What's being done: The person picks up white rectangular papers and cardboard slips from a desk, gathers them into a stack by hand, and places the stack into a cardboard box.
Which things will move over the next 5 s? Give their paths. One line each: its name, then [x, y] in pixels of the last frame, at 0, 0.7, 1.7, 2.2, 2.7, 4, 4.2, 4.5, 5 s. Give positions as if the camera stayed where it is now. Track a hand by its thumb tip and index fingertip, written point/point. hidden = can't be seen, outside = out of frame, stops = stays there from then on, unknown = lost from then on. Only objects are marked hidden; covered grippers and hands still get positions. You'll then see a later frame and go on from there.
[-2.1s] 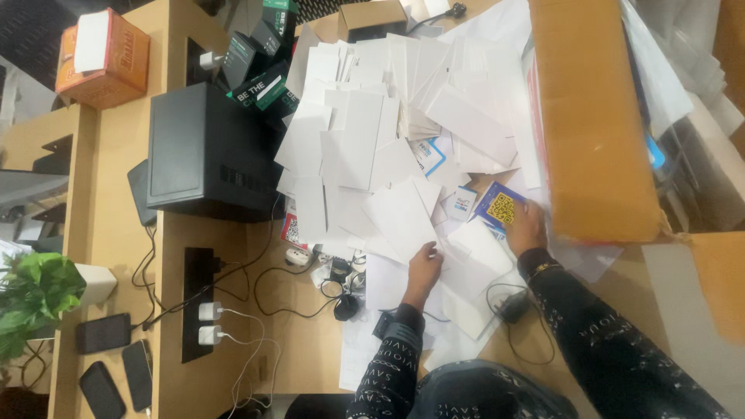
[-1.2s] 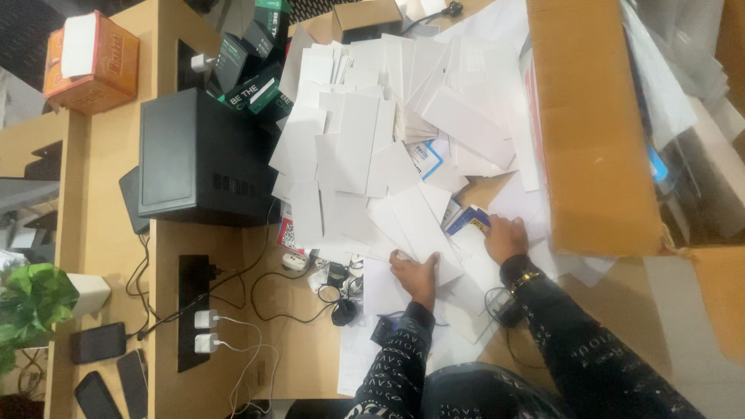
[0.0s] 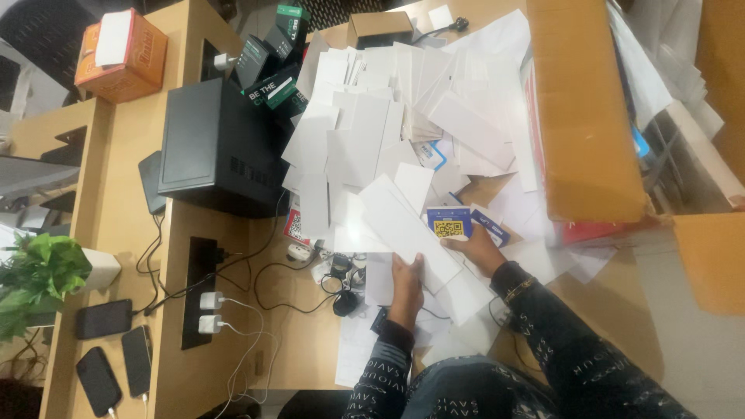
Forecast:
stack of white paper slips: [411, 233] [442, 240] [419, 233] [455, 233] [464, 238] [461, 266] [457, 270] [453, 277] [462, 289]
blue and yellow QR card: [449, 225] [508, 214] [507, 216] [496, 225] hidden hidden hidden hidden hidden
left hand: [420, 255]/[410, 244] [435, 282]/[427, 256] [410, 257]/[408, 238] [454, 266]/[429, 235] [457, 265]/[439, 226] [452, 280]/[434, 249] [421, 238]/[392, 201] [445, 189]/[428, 162] [456, 254]/[430, 222]
right hand: [443, 243]/[443, 229] [504, 218]/[489, 213] [485, 219]/[487, 208] [482, 227]/[476, 228] [470, 240]/[466, 230] [457, 274]/[452, 260] [452, 271]/[448, 257] [445, 278]/[444, 261] [455, 278]/[453, 264]

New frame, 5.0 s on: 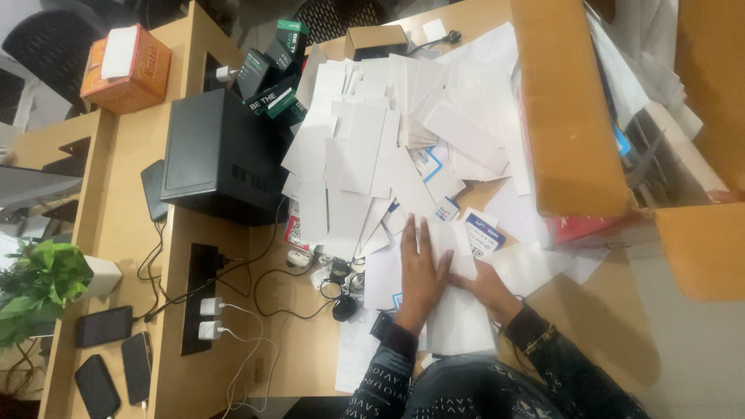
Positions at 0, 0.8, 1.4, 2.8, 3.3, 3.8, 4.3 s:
stack of white paper slips: [455, 289] [461, 243] [439, 215] [445, 190] [498, 118] [632, 98] [632, 98]
left hand: [448, 253]/[421, 223] [442, 276]/[459, 271] [413, 248]/[430, 227] [415, 226]/[421, 200] [404, 151]/[427, 97] [428, 72]/[484, 26] [400, 214]/[397, 200]
right hand: [448, 278]/[446, 265] [466, 220]/[464, 211] [459, 226]/[460, 213] [448, 218]/[450, 193] [504, 133]/[528, 98] [571, 90]/[574, 61] [448, 215]/[447, 197]

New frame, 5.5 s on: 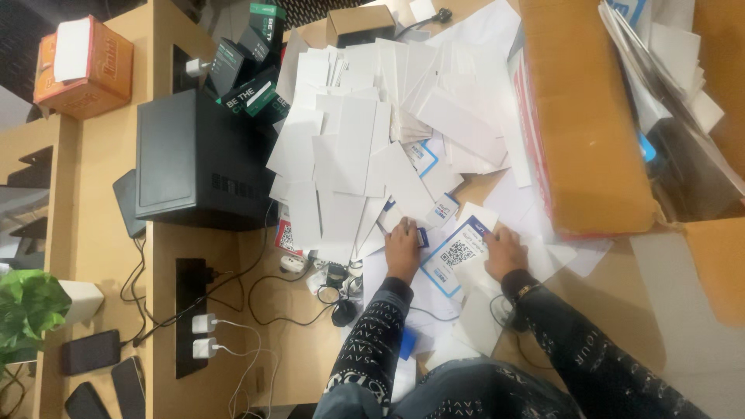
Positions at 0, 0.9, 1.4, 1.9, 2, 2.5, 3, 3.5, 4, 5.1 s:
bunch of small Paytm QR cards: [417, 237] [414, 250] [438, 218] [474, 202] [486, 186] [714, 45] [716, 106] stops
stack of white cardboard slips: hidden hidden hidden hidden hidden hidden hidden [484, 292] [497, 277] [520, 266]
left hand: [414, 239]/[412, 215] [420, 246]/[415, 249] [440, 214]/[453, 205] [442, 211]/[478, 201] [445, 207]/[490, 188] [688, 20]/[706, 20] [420, 210]/[432, 202] [453, 283]/[421, 260] [436, 277]/[412, 263] [472, 285]/[441, 240]
right hand: [490, 261]/[484, 240] [447, 219]/[452, 203] [448, 247]/[448, 225] [485, 214]/[483, 196] [502, 202]/[496, 187] [691, 83]/[658, 57] [462, 227]/[463, 212] [481, 270]/[489, 227] [519, 247]/[524, 238] [526, 268]/[538, 273]

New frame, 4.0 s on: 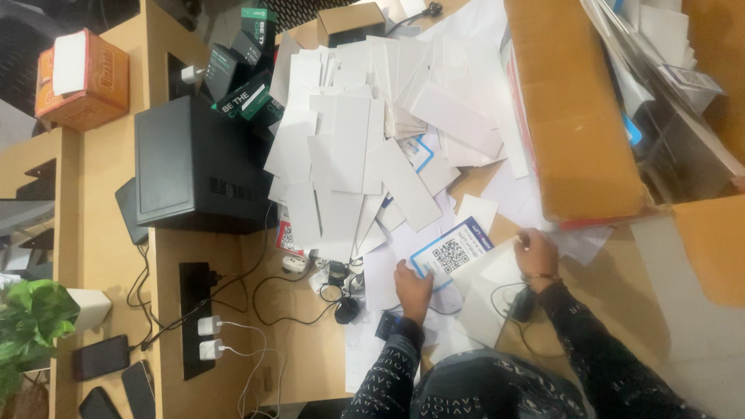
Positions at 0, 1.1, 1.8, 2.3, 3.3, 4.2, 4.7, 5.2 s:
stack of white cardboard slips: [491, 268] [513, 255] [494, 238] [480, 246] [386, 224] [433, 218] [449, 202] [456, 205]
left hand: [431, 272]/[407, 260] [467, 277]/[432, 235] [474, 281]/[451, 262] [478, 285]/[455, 275] [373, 225]/[366, 221] [427, 239]/[391, 211] [424, 220]/[411, 200] [422, 221]/[416, 216]
right hand: [511, 237]/[515, 228] [520, 257]/[532, 262] [495, 255]/[500, 248] [502, 237]/[507, 216] [444, 237]/[468, 208] [452, 226]/[465, 189] [465, 213]/[466, 192] [473, 217]/[482, 187]

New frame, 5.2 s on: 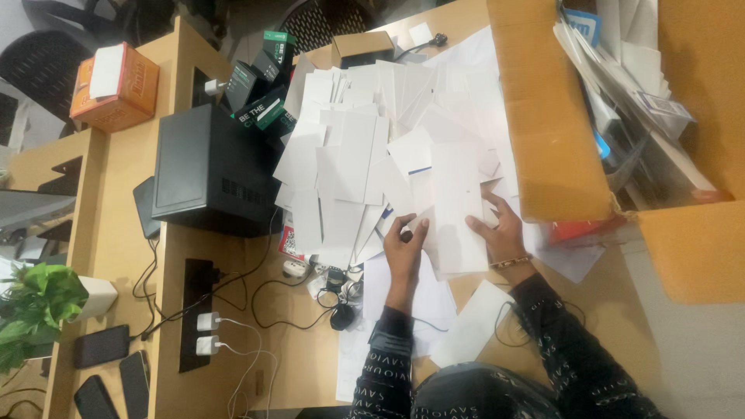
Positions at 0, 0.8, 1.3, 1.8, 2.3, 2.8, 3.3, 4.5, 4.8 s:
stack of white cardboard slips: [454, 207] [452, 210] [454, 209] [449, 217] [452, 196] [455, 144] [636, 72] stops
large cardboard box: [619, 119] [619, 119] [619, 119] [619, 119] [619, 119] [619, 119] [619, 119] [645, 106] [650, 96]
left hand: [421, 220]/[416, 217] [400, 228]/[400, 225] [424, 223]/[413, 232] [437, 233]/[420, 206] [438, 236]/[437, 216] [432, 203]/[406, 167] [506, 143]/[491, 93] [532, 163]/[532, 155] [553, 169]/[539, 99]
right hand: [470, 220]/[480, 193] [467, 228]/[475, 208] [470, 225]/[471, 209] [458, 234]/[460, 219] [461, 217]/[461, 200] [476, 209]/[475, 180] [532, 161]/[537, 124] [605, 212]/[599, 161] [576, 201]/[572, 138]

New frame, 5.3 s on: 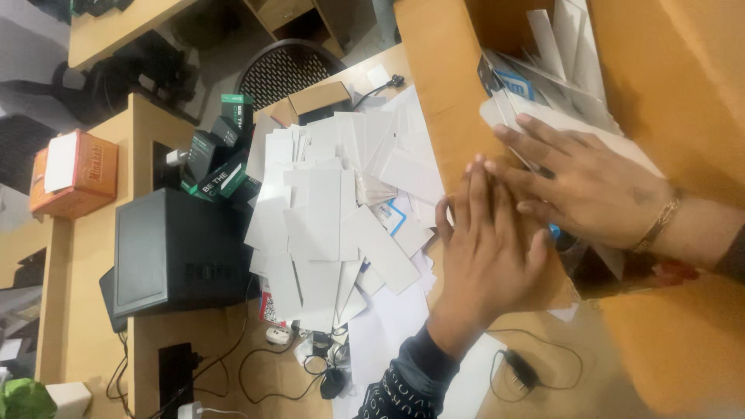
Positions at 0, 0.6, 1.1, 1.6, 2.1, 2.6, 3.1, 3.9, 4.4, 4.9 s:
large cardboard box: [588, 169] [594, 166] [594, 171] [593, 166] [601, 168] [597, 170] [602, 169] [595, 168] [604, 155] [611, 144]
large crumpled white sheet: hidden [541, 127] [594, 50] [685, 59] [592, 122] [577, 106] [541, 105] [564, 118] hidden hidden
left hand: [538, 230]/[498, 168] [540, 225]/[545, 205] [539, 228]/[543, 207] [539, 225]/[544, 206] [538, 227]/[544, 205] [536, 228]/[541, 205] [537, 229]/[541, 208] [541, 230]/[544, 211] [556, 222]/[545, 218] [545, 242]/[528, 228]
right hand: [528, 210]/[489, 158] [545, 111]/[531, 63] [536, 124]/[524, 84] [544, 95]/[536, 58] [522, 172]/[504, 113] [493, 127]/[483, 69] [554, 166]/[542, 85] [520, 160]/[512, 100] [598, 256]/[632, 273] [602, 269]/[619, 286]

